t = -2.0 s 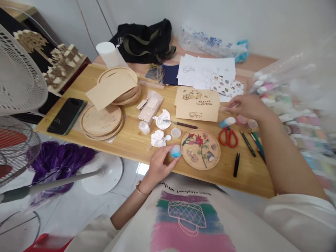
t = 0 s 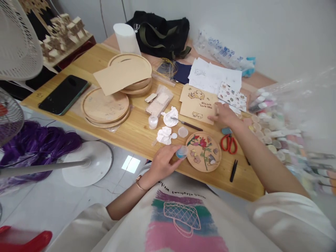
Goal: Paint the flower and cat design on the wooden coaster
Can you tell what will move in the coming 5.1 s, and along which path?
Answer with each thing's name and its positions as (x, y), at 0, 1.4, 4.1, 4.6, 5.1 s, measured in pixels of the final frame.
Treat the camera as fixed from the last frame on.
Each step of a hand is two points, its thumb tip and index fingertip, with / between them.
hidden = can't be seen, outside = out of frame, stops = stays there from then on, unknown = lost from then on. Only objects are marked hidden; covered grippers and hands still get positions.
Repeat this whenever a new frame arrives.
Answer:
small clear lidded cup of blue paint: (182, 152) (165, 160) (216, 174) (221, 183) (205, 157)
clear plastic pipette: hidden (224, 135) hidden hidden (310, 152)
left hand: (183, 157)/(184, 147) (167, 166)/(163, 155) (218, 180)/(221, 163) (221, 190)/(229, 175) (206, 163)/(203, 146)
right hand: (207, 118)/(214, 105) (235, 138)/(242, 132) unknown

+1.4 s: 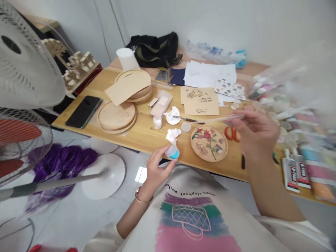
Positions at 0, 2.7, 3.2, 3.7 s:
small clear lidded cup of blue paint: (173, 152) (218, 152) (223, 158) (208, 144)
clear plastic pipette: (220, 119) hidden hidden (309, 121)
left hand: (175, 158)/(170, 147) (222, 159)/(220, 140) (227, 167)/(228, 148) (210, 149)/(205, 134)

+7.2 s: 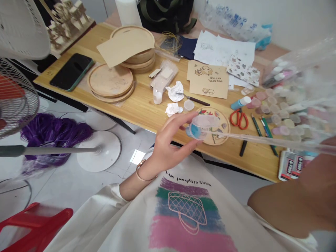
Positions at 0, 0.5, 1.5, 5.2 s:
small clear lidded cup of blue paint: (199, 128) (164, 121) (153, 120) (218, 156)
clear plastic pipette: hidden (252, 114) hidden (239, 90)
left hand: (203, 142)/(203, 114) (168, 128)/(160, 112) (156, 127)/(145, 110) (213, 160)/(209, 143)

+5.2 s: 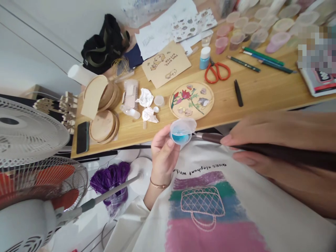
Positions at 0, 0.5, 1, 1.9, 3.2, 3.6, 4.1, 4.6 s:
small clear lidded cup of blue paint: (181, 133) (184, 132) (185, 131) (179, 124) (178, 126) (177, 126) (176, 127) (168, 126)
palette knife with dark wooden handle: hidden hidden (242, 150) (206, 121) (208, 130) (209, 130) (204, 134) (191, 133)
left hand: (174, 140)/(169, 127) (176, 140)/(173, 127) (177, 135)/(173, 126) (171, 125)/(173, 123) (170, 128)/(170, 123) (169, 128)/(168, 123) (169, 129)/(168, 124) (163, 128)/(164, 124)

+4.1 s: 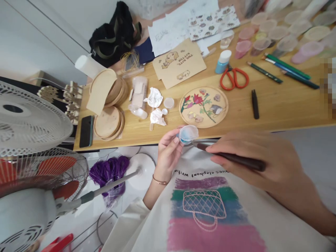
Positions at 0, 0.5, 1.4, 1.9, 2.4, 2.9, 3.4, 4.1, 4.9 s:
small clear lidded cup of blue paint: (187, 136) (178, 133) (176, 130) stops
palette knife with dark wooden handle: (224, 154) (205, 146) (203, 136) (202, 133) (200, 131) (200, 129) (204, 131) (202, 135) (198, 147)
left hand: (181, 138)/(178, 132) (172, 134)/(173, 130) (173, 129)/(170, 129) (172, 129)/(171, 128) (172, 129)/(171, 127) (170, 131)/(169, 126) (173, 132)/(172, 127) stops
right hand: (214, 152)/(209, 150) (203, 148)/(194, 144) (199, 136)/(195, 135) (198, 133)/(194, 134) (195, 133)/(191, 132) (196, 132)/(193, 132) (201, 134)/(197, 135) (198, 136)/(194, 136) (194, 147)/(188, 143)

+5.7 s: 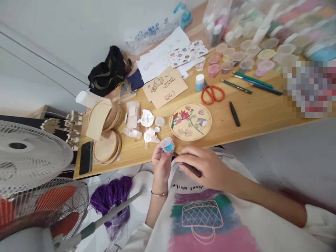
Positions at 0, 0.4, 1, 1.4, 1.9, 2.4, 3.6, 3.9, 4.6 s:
palette knife with dark wooden handle: (185, 163) (185, 162) (191, 157) (190, 155) (193, 155) (195, 153) (195, 156) (194, 157) (185, 163)
left hand: (170, 151)/(165, 141) (171, 151)/(165, 142) (174, 154)/(166, 143) (176, 155)/(166, 143) (177, 155)/(167, 143) (180, 156)/(169, 145) (179, 154)/(169, 146) stops
right hand: (181, 165)/(174, 163) (181, 165)/(174, 160) (187, 158)/(184, 158) (185, 156)/(181, 155) (188, 155)/(184, 156) (189, 155)/(186, 156) (187, 156)/(182, 156) (186, 156)/(183, 156) (177, 155)/(181, 162)

